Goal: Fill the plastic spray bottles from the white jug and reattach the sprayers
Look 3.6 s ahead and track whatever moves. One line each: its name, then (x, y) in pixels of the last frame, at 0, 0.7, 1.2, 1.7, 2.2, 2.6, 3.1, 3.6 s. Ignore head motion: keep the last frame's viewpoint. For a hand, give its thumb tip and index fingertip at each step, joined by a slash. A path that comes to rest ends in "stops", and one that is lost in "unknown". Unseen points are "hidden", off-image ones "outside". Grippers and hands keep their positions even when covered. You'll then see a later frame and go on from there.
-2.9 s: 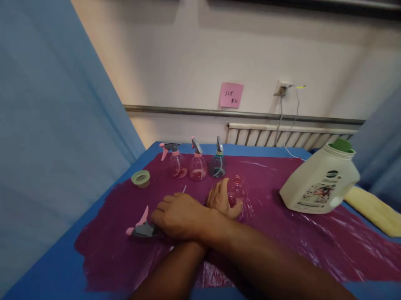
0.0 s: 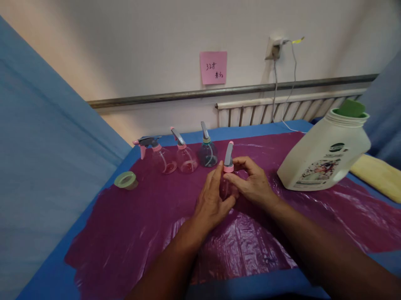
left hand: (233, 194)/(222, 162) (239, 197)/(218, 162) (239, 198)/(223, 163) (237, 198)/(226, 164) (236, 198)/(228, 164) (236, 198)/(229, 164) (237, 198)/(227, 164) (242, 201)/(226, 163)
right hand: (225, 175)/(229, 165) (235, 172)/(234, 164) (235, 175)/(227, 166) (230, 176)/(234, 168) (227, 177)/(238, 168) (234, 172)/(241, 163) (228, 178)/(239, 165) (250, 162)/(244, 163)

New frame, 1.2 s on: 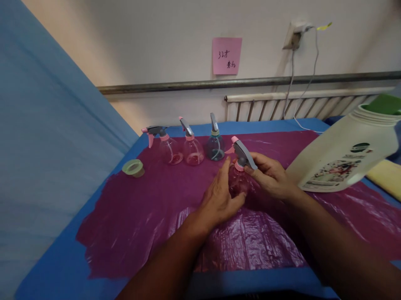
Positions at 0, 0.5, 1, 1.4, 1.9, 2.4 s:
right hand: (243, 168)/(236, 159) (237, 170)/(242, 162) (235, 170)/(246, 162) (243, 165)/(250, 157) (236, 171)/(248, 159) (261, 157)/(253, 158)

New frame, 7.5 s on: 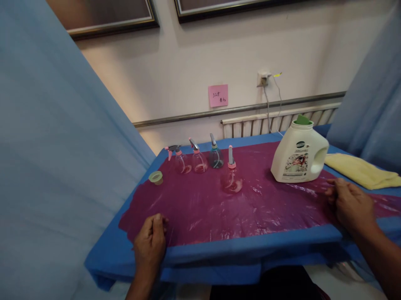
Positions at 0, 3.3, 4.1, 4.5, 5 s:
right hand: (332, 178)/(327, 185) (319, 180)/(319, 191) stops

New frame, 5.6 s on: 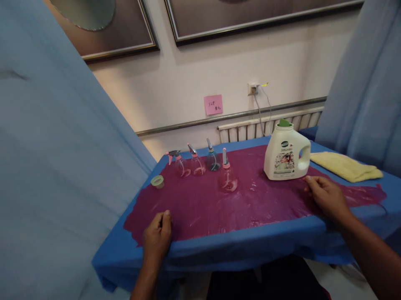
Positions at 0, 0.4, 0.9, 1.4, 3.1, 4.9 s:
right hand: (305, 176)/(306, 187) (304, 176)/(306, 187) (304, 177)/(306, 187) (304, 177)/(306, 187) (308, 184)/(309, 191) (297, 176)/(299, 188)

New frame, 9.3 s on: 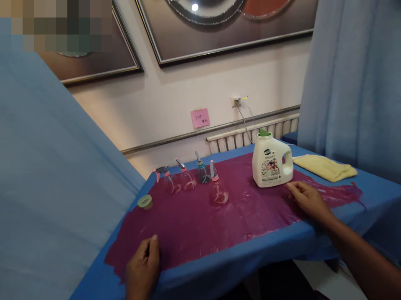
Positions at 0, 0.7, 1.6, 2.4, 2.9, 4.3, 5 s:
left hand: (157, 238)/(158, 248) (158, 239)/(160, 251) (150, 256)/(156, 255) (154, 256)/(157, 259) stops

